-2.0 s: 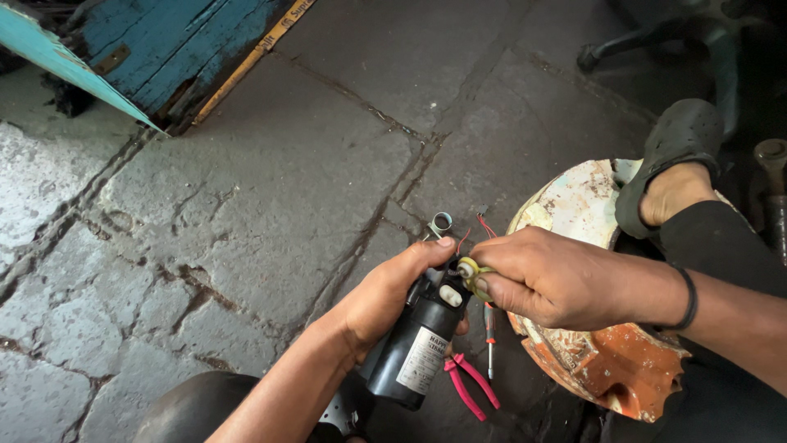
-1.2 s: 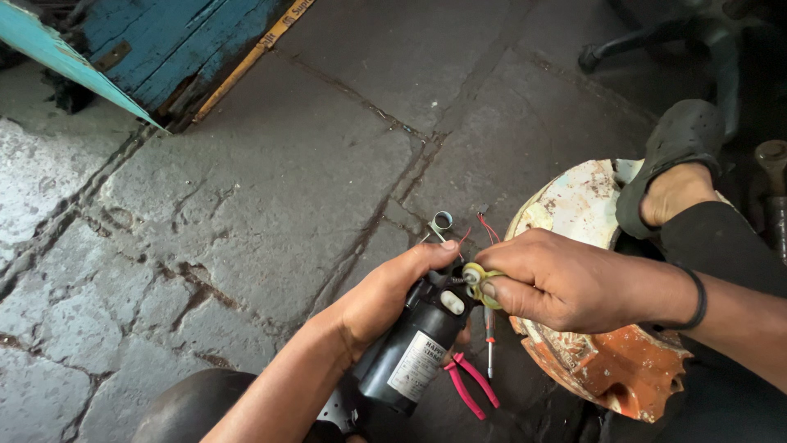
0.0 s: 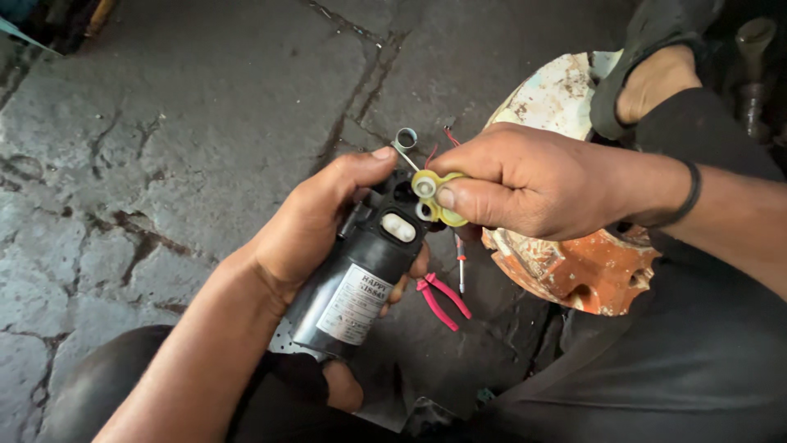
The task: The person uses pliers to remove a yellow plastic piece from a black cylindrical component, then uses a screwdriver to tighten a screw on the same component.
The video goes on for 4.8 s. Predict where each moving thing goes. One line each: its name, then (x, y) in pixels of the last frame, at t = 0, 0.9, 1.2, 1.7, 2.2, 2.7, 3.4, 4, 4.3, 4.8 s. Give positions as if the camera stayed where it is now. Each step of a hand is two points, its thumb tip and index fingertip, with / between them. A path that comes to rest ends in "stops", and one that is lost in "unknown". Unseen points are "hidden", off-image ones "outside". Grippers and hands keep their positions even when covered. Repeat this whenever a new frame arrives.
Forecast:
black cylindrical pump with white label: (363, 271) (360, 287) (358, 282) (352, 247) (342, 228) (345, 220) (347, 216) (360, 221) (356, 221) (352, 210)
pink-handled pliers: (434, 290) (434, 290) (434, 290) (434, 290) (427, 284) (439, 263) (446, 276) stops
yellow three-lobed plastic piece: (439, 198) (444, 201) (448, 188) (474, 171) hidden hidden hidden hidden hidden hidden
small white plastic ring: (425, 212) (424, 220) (419, 214) (403, 178) (384, 163) (382, 157) (386, 151) (393, 152) (391, 147) (370, 135)
orange and black screwdriver: (461, 258) (461, 258) (461, 258) (461, 258) (461, 258) (452, 233) (463, 251) stops
left hand: (385, 148)/(423, 221) (380, 161)/(421, 253) (372, 155)/(418, 240) (344, 120)/(401, 195) (325, 108)/(385, 183) (324, 112)/(381, 175) (332, 106)/(387, 174) (344, 110)/(394, 172) (338, 108)/(392, 170) (312, 113)/(379, 166)
right hand: (444, 199)/(448, 222) (448, 196)/(437, 233) (453, 179)/(444, 221) (464, 144)/(468, 185) (440, 301)/(434, 295) (444, 290)/(444, 291) (437, 296)/(439, 295) (379, 223)/(383, 222) (385, 218)/(385, 221) (393, 206)/(387, 213)

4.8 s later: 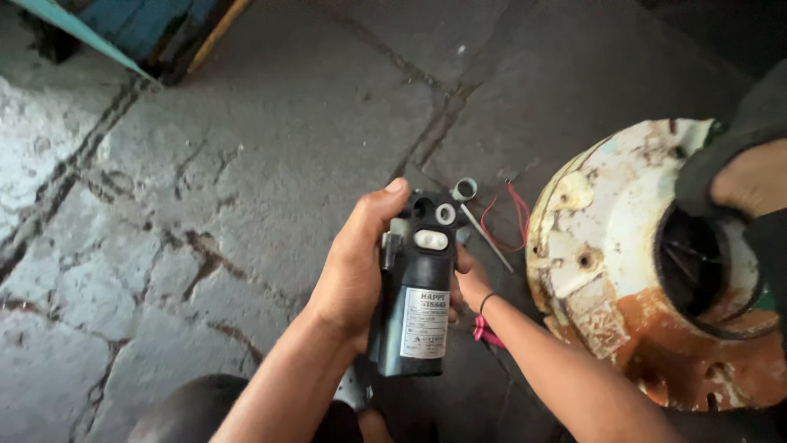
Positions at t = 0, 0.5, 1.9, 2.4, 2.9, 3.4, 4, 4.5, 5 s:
black cylindrical pump with white label: (419, 285) (432, 307) (455, 325) (445, 272) (372, 271) (369, 269) (370, 270) (370, 269) (360, 263)
pink-handled pliers: (486, 332) (486, 332) (486, 332) (486, 332) (486, 332) (486, 332) (495, 322) (491, 314) (508, 269)
small white plastic ring: (445, 213) (456, 234) (489, 265) (464, 244) (451, 233) (447, 277) hidden hidden hidden
yellow three-lobed plastic piece: hidden hidden (470, 243) (457, 234) hidden hidden hidden hidden hidden
left hand: (391, 189)/(450, 243) (400, 219)/(468, 233) (463, 258)/(459, 255) (478, 279)/(430, 236) (326, 197)/(349, 204) (315, 189)/(344, 199) (304, 192)/(356, 212) (302, 195)/(354, 213) (290, 192)/(350, 213)
right hand: (444, 252)/(436, 257) (534, 282)/(525, 277) (517, 242)/(490, 245) (469, 208)/(429, 223) (453, 237)/(441, 213) (443, 277)/(448, 276) (468, 330)/(473, 308) (474, 312)/(477, 300) (501, 262)/(483, 262)

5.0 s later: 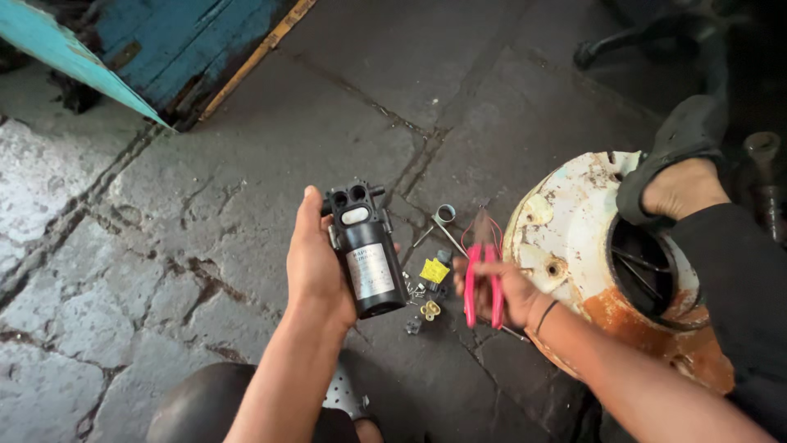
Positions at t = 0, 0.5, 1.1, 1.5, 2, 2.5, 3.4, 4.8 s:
black cylindrical pump with white label: (364, 250) (378, 253) (393, 266) (402, 268) (405, 271) (405, 266) (408, 284) (376, 285)
pink-handled pliers: (483, 268) (519, 232) (494, 275) (508, 258) (504, 253) (502, 251) (508, 268) (520, 250)
yellow three-lobed plastic piece: hidden hidden (393, 215) (404, 222) (406, 224) (410, 224) (417, 225) (373, 229)
left hand: (310, 191)/(356, 210) (326, 191)/(370, 203) (356, 183)/(396, 216) (387, 195)/(398, 189) (383, 195)/(391, 189) (389, 197)/(382, 185) (398, 205)/(430, 206) (349, 195)/(430, 199)
right hand: (478, 269)/(463, 269) (520, 283)/(477, 245) (529, 339)/(508, 313) (531, 306)/(502, 246) (528, 296)/(502, 238) (527, 287)/(502, 235) (517, 310)/(500, 298) (521, 286)/(502, 270)

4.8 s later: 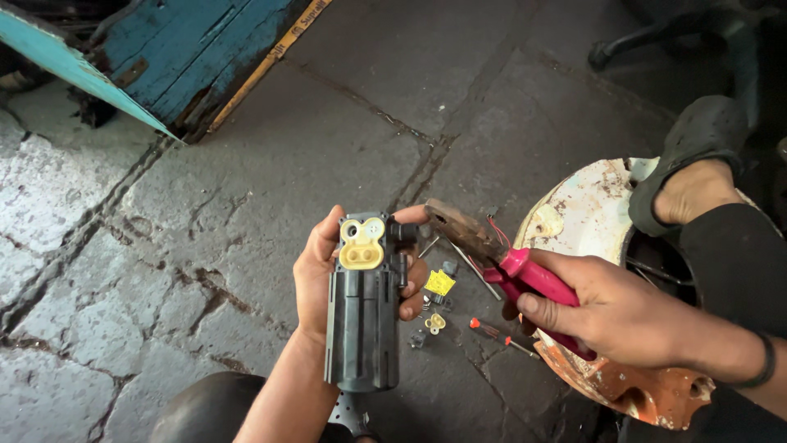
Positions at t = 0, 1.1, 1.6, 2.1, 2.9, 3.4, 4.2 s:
black cylindrical pump with white label: (364, 302) (393, 296) (400, 293) (394, 295) (393, 295) (390, 288) (389, 251)
pink-handled pliers: (508, 268) (499, 281) (494, 290) (502, 295) (504, 292) (504, 283) (500, 275)
yellow three-lobed plastic piece: (362, 244) (403, 244) (403, 243) (403, 241) (406, 241) (404, 240) hidden
left hand: (337, 209)/(420, 212) (388, 221)/(397, 216) (391, 215)/(383, 213) (387, 209)/(399, 206) (398, 260)/(410, 219) (402, 258)/(390, 211) (409, 257)/(377, 203)
right hand: (519, 302)/(501, 284) (524, 314)/(502, 251) (533, 337)/(500, 265) (504, 335)/(510, 321) (509, 332)/(512, 318) (520, 321)/(501, 263) (544, 302)/(516, 243)

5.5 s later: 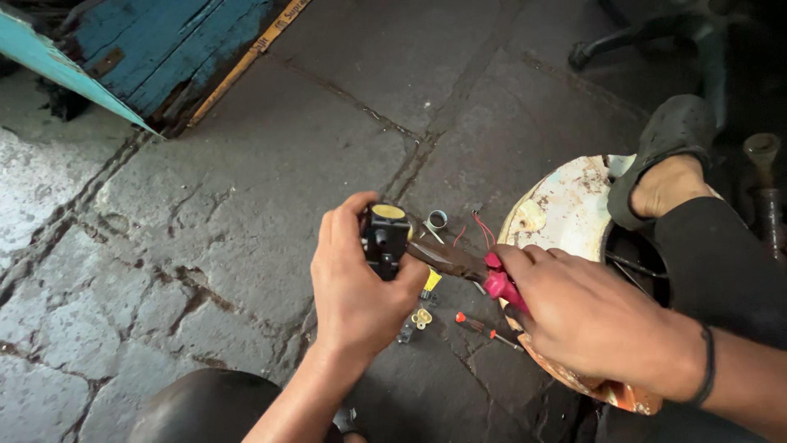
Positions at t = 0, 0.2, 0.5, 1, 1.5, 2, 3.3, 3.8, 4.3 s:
black cylindrical pump with white label: (386, 246) (388, 258) (391, 288) (393, 292) (393, 282) (387, 250) (394, 284) (377, 261) (362, 240)
pink-handled pliers: (492, 277) (496, 278) (486, 284) (481, 286) (488, 279) (497, 264) (479, 338) (485, 327) (490, 328)
yellow three-lobed plastic piece: hidden (407, 232) (397, 236) (397, 235) (397, 230) hidden (391, 233) (386, 231) (390, 238)
left hand: (403, 250)/(368, 198) (405, 255)/(378, 202) (390, 254)/(392, 209) (390, 257)/(394, 216) (398, 250)/(381, 206) (410, 254)/(371, 208) (387, 244)/(371, 207) (390, 249)/(352, 202) (390, 255)/(346, 204)
right hand: (503, 300)/(500, 261) (501, 301)/(509, 270) (500, 319)/(467, 273) (487, 319)/(471, 297) (492, 317)/(473, 257) (532, 289)/(493, 224) (521, 389)/(447, 373) (515, 337)/(454, 357) (515, 319)/(466, 344)

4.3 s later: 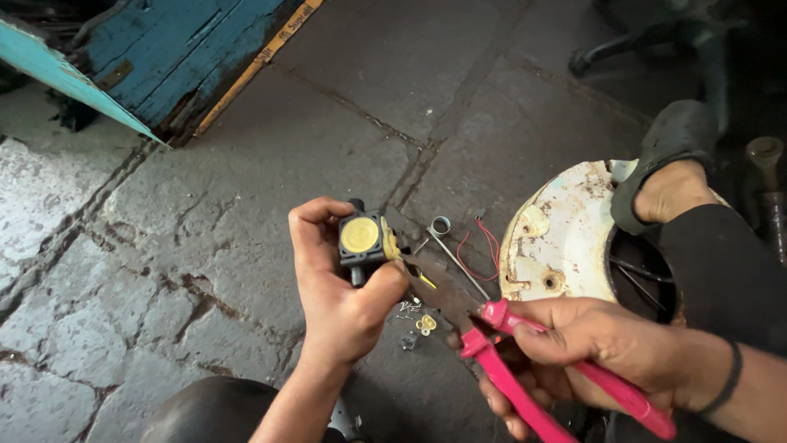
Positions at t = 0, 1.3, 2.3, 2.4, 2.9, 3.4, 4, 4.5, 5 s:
black cylindrical pump with white label: (364, 246) (399, 297) (398, 294) (400, 290) (398, 290) (398, 309) (398, 315) (392, 315) (394, 302)
pink-handled pliers: (492, 335) (510, 340) (487, 289) (487, 290) (483, 273) (500, 290) (494, 302) (488, 317) (490, 286)
yellow three-lobed plastic piece: (391, 244) (404, 257) (387, 243) (389, 243) (392, 244) (393, 249) (389, 253) (386, 252) (390, 246)
left hand: (391, 261)/(348, 210) (397, 268)/(399, 213) (392, 252)/(371, 227) (392, 254)/(369, 229) (395, 252)/(372, 225) (395, 268)/(402, 228) (380, 270)/(401, 233) (373, 268)/(400, 231) (390, 263)/(391, 227)
right hand: (517, 325)/(468, 350) (546, 358)/(504, 366) (521, 319)/(483, 255) (522, 319)/(480, 254) (513, 304)/(477, 247) (507, 308)/(485, 261) (487, 335)/(470, 303) (483, 345)/(468, 331) (490, 318)/(463, 268)

